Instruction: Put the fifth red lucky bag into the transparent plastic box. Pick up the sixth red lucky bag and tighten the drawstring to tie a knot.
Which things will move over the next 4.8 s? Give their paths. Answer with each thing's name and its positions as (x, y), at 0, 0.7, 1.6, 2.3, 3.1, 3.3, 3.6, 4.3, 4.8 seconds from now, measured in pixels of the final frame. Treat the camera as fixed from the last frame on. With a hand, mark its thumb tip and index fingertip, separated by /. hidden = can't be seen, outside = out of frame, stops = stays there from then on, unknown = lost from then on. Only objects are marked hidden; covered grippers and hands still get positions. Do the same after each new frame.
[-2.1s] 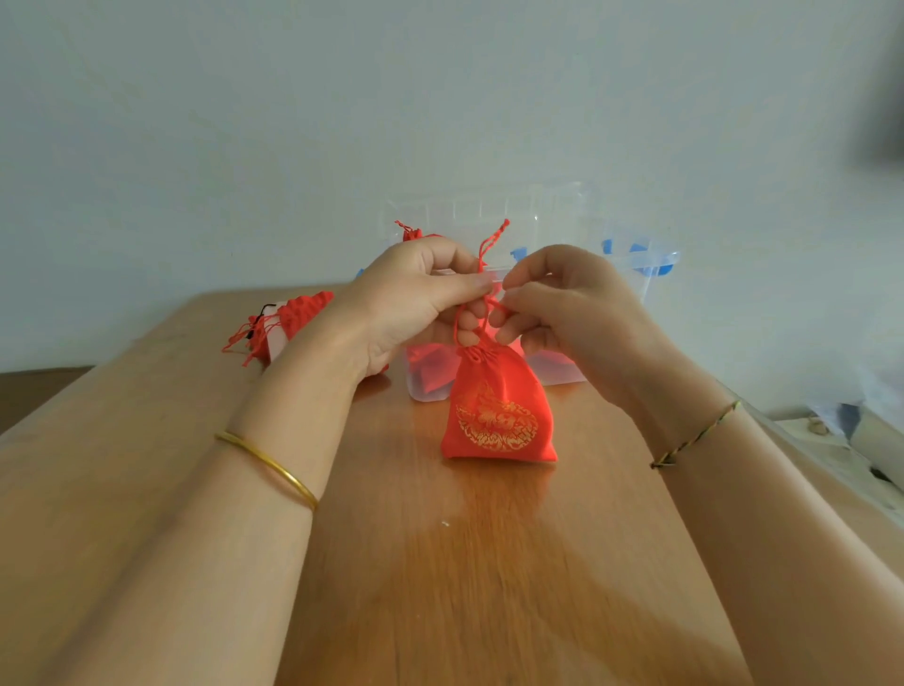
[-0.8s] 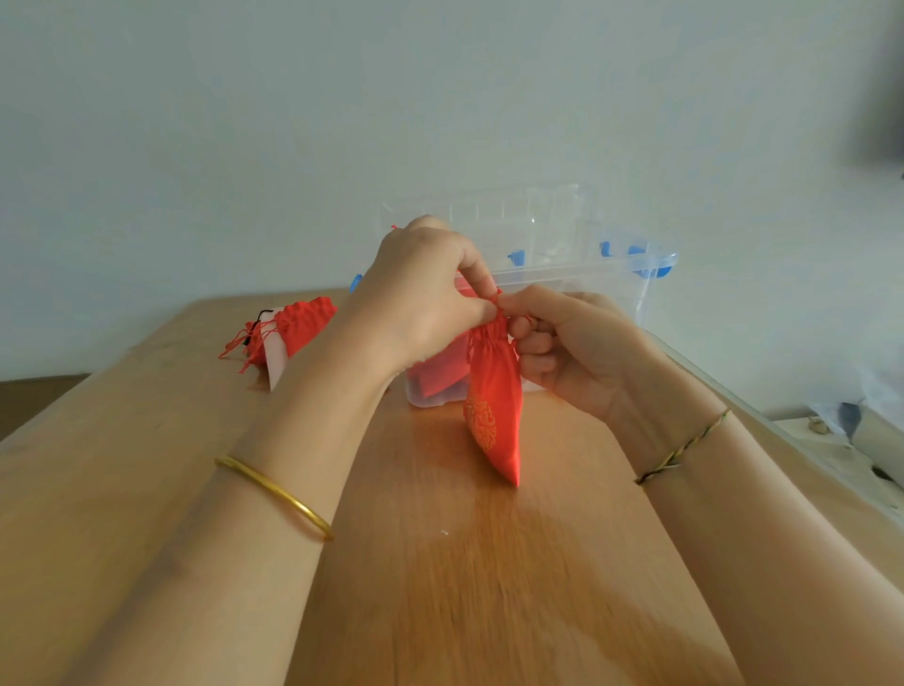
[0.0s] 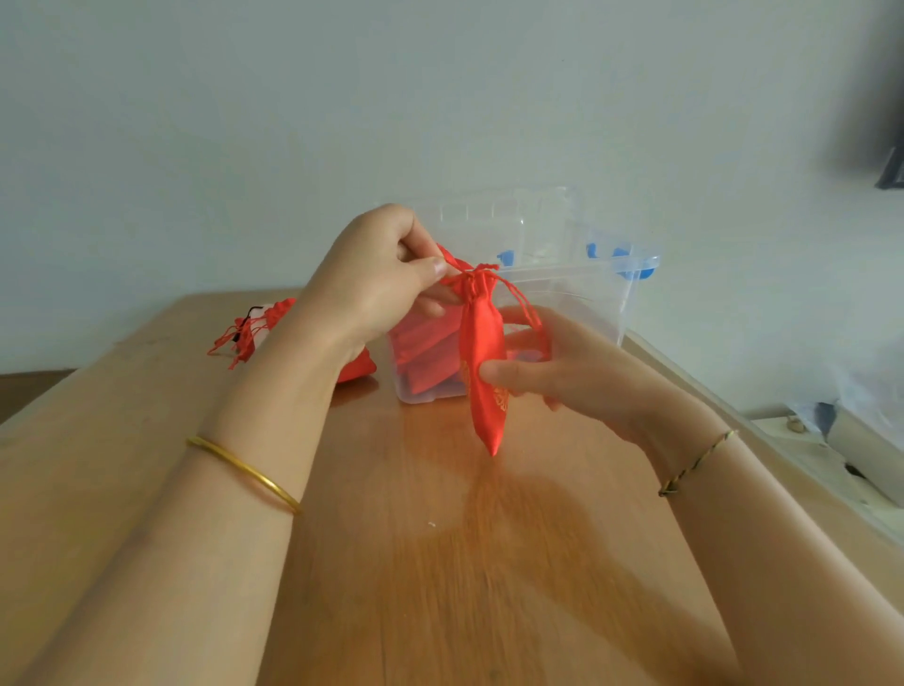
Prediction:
red drawstring bag with gold emblem: (484, 361) (535, 189) hidden (546, 337) stops
red drawstring bag with gold emblem: (353, 362) (353, 362) (344, 344) (389, 489) (468, 383) (478, 382) (478, 378) (452, 406) (429, 406)
left hand: (436, 263)/(438, 265) (315, 247)/(321, 223) (351, 354)/(353, 354) (373, 428)/(360, 414) (468, 330)/(465, 279) (449, 337)/(446, 310) (396, 318)/(404, 321) (384, 293)/(402, 304) (397, 283)/(417, 294)
right hand: (476, 369)/(475, 323) (549, 144)/(548, 158) (447, 307)/(457, 336) (438, 421)/(429, 402) (530, 316)/(523, 326) (538, 303)/(528, 310) (546, 303)/(530, 308) (528, 354)/(510, 349) (482, 398)/(472, 384)

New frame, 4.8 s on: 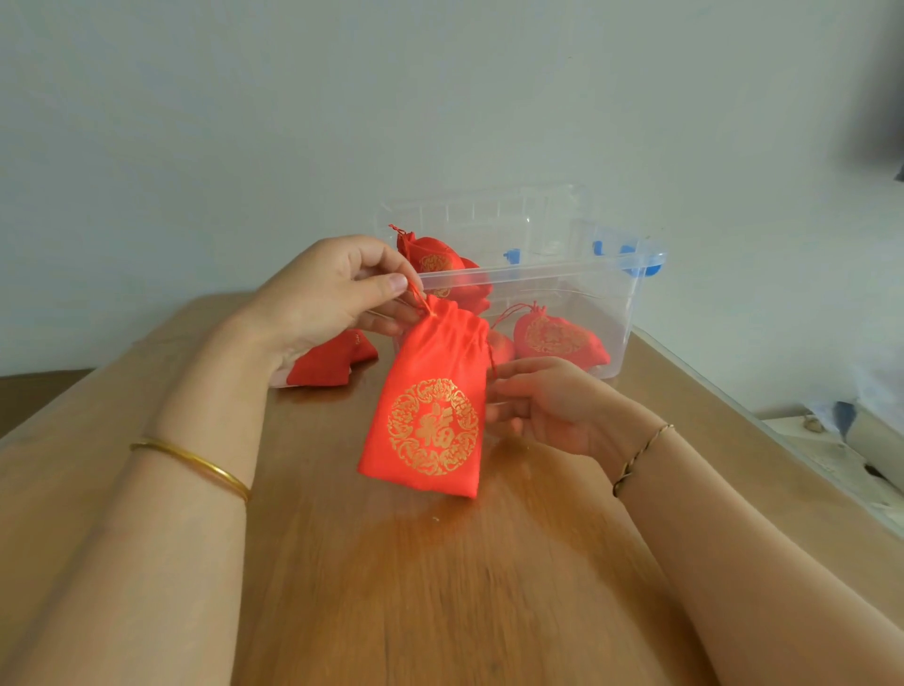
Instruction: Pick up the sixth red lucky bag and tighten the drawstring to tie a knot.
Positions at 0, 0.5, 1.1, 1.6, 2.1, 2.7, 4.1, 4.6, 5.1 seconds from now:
red drawstring bag with gold emblem: (429, 403) (425, 396) (455, 346) (438, 403) (464, 395) (456, 401) (438, 398) stops
left hand: (401, 282)/(420, 293) (376, 283)/(393, 288) (339, 267)/(341, 296) (458, 263)/(464, 264) (463, 257)/(471, 265) (471, 286)/(493, 259) (485, 303)/(477, 302) (469, 272)/(463, 273) (470, 272)/(456, 278)
right hand: (487, 396)/(476, 382) (520, 351)/(506, 374) (601, 287)/(589, 299) (481, 185)/(466, 238) (482, 258)/(483, 291) (478, 284)/(460, 292) (495, 254)/(488, 277) (472, 289)/(492, 279) (461, 306)/(460, 291)

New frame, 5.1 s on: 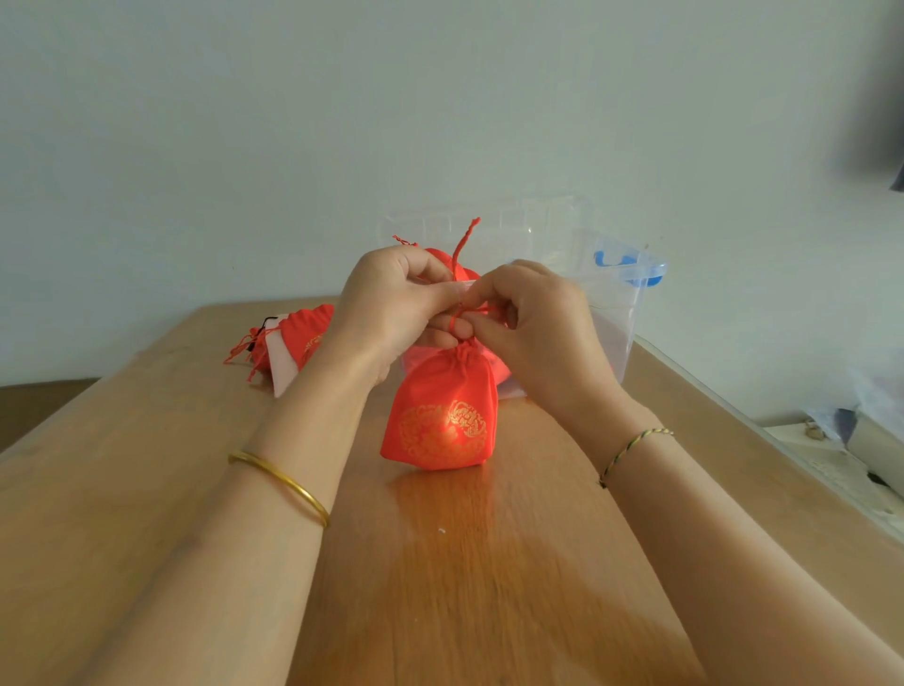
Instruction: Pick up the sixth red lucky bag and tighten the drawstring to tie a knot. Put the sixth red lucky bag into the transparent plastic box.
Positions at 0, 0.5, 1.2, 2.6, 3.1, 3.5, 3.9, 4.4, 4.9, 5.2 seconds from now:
red drawstring bag with gold emblem: (444, 410) (454, 391) (487, 392) (542, 333) stops
small plain red drawstring bag: hidden hidden hidden (334, 366) (334, 363) (430, 391) (468, 398) (472, 414) (464, 420) (463, 417)
left hand: (475, 284)/(462, 290) (454, 268)/(449, 250) (474, 298)/(475, 294) (336, 360)/(305, 353) (321, 361)/(305, 338) (422, 403)/(384, 340) (440, 359)/(448, 354) (432, 369)/(442, 371) (424, 364)/(435, 367) (418, 369)/(435, 366)
right hand: (466, 317)/(466, 303) (479, 315)/(491, 329) (490, 301)/(501, 312) (562, 226)/(560, 226) (518, 255)/(496, 263) (414, 389)/(427, 397) (477, 405)/(462, 376) (514, 410)/(492, 383) (505, 433)/(480, 424) (512, 391)/(506, 390)

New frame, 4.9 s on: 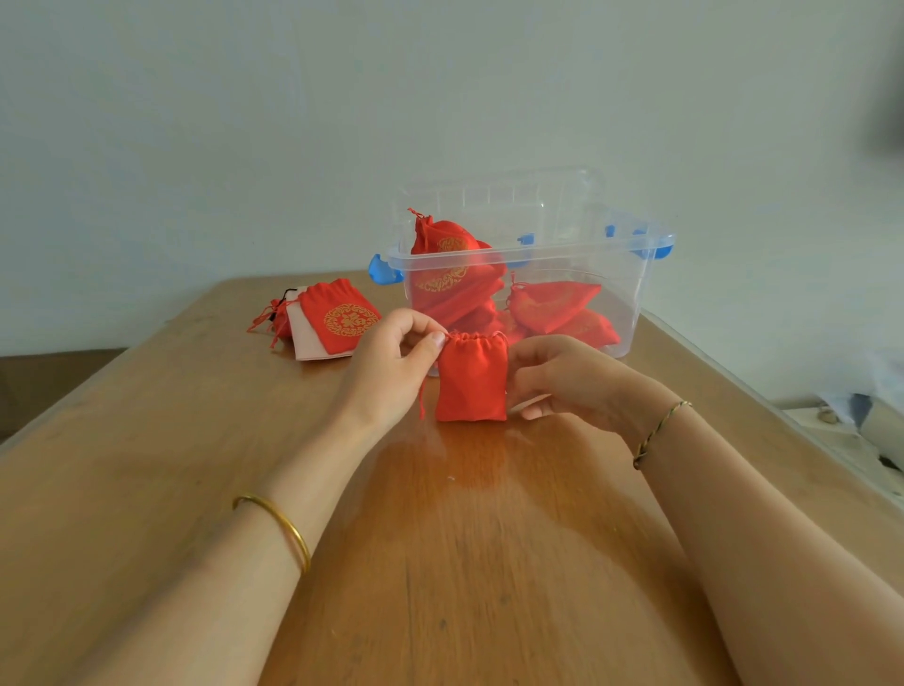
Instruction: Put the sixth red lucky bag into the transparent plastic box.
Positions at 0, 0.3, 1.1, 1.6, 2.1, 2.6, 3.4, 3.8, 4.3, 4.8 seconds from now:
small plain red drawstring bag: (473, 378) (472, 376) (469, 378) (461, 368) (450, 378) (457, 370) (478, 379) (485, 375) (491, 359) (501, 387)
left hand: (436, 328)/(447, 331) (431, 332)/(446, 330) (360, 323)/(361, 332) (330, 320)/(324, 336) (464, 259)/(476, 267) (492, 265)/(505, 271) (501, 284)/(526, 260) (486, 272)/(492, 276) (458, 256)/(447, 280) (520, 317)/(511, 324)
right hand: (512, 395)/(489, 386) (519, 356)/(514, 356) (571, 306)/(580, 345) (581, 324)/(599, 325) (505, 224)/(497, 251) (502, 261)/(491, 299) (494, 302)/(472, 313) (519, 272)/(512, 297) (547, 284)/(555, 300) (549, 248)/(542, 272)

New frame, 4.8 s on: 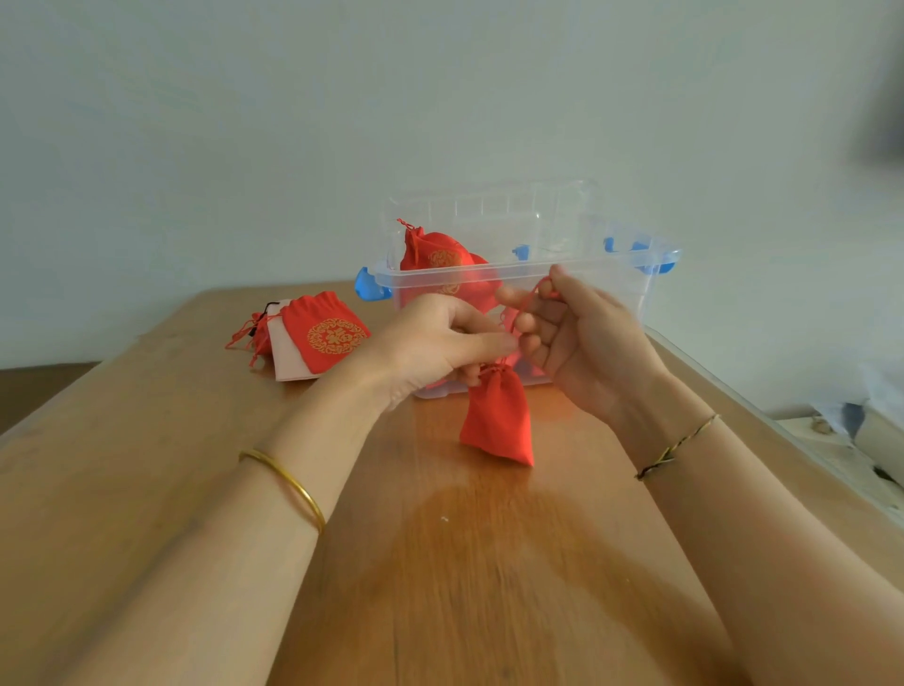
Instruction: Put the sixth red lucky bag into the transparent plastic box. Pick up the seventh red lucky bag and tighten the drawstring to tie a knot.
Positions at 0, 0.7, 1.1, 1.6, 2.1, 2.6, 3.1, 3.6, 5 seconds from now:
small plain red drawstring bag: (499, 416) (497, 413) (491, 403) (486, 401) (489, 395) (500, 374) (485, 369) (515, 206) (536, 314)
red drawstring bag with gold emblem: (328, 332) (328, 332) (328, 332) (328, 332) (328, 332) (328, 332) (328, 332) (328, 332) (372, 485)
left hand: (519, 340)/(509, 346) (500, 318)/(498, 339) (486, 307)/(483, 322) (464, 297)/(469, 295) (504, 325)/(508, 320) (467, 311)/(470, 318) (460, 300)/(463, 305) (336, 274)/(351, 268) (355, 421)/(304, 427)
right hand: (549, 264)/(543, 290) (494, 340)/(492, 328) (474, 344)/(488, 330) (489, 333)/(491, 349) (501, 330)/(505, 339) (523, 335)/(526, 343) (502, 367)/(499, 359) (536, 185)/(539, 200) (419, 459)/(429, 437)

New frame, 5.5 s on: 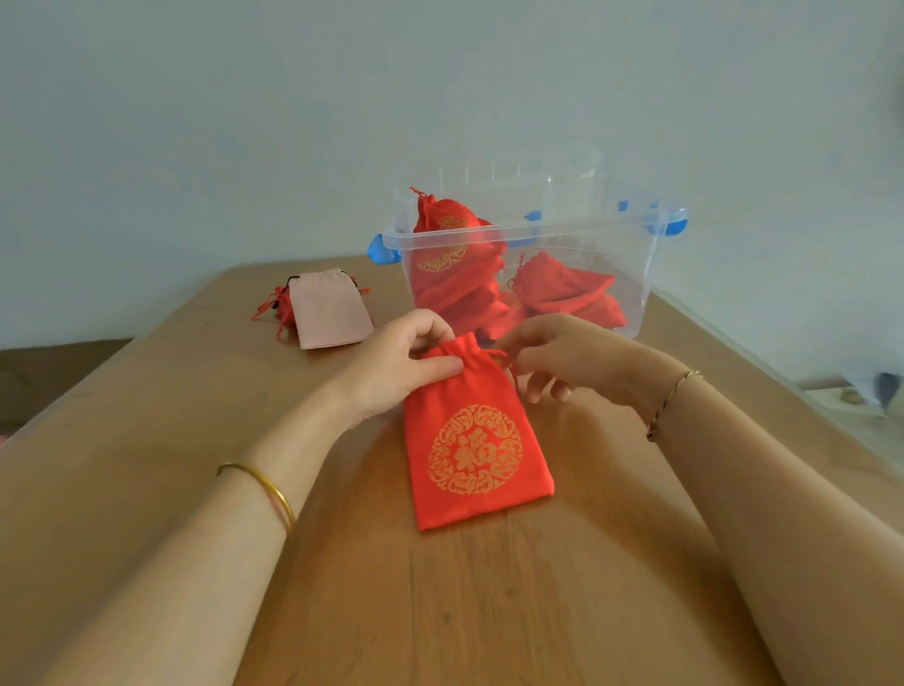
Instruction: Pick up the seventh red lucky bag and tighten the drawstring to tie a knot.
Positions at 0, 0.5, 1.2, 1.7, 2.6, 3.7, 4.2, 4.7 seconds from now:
red drawstring bag with gold emblem: (473, 438) (498, 426) (495, 429) (495, 428) (488, 415) (464, 355) (458, 323) (450, 305)
left hand: (462, 364)/(458, 351) (439, 380)/(434, 359) (394, 373)/(407, 373) (396, 376)/(405, 385) (386, 345)/(388, 368) (495, 202)/(485, 228) (461, 188)/(481, 200) (461, 214)/(481, 200)
right hand: (513, 364)/(487, 357) (520, 322)/(519, 338) (548, 318)/(541, 337) (551, 354)/(535, 354) (573, 341)/(577, 354) (480, 125)/(479, 156) (478, 181)/(471, 214) (489, 192)/(475, 218)

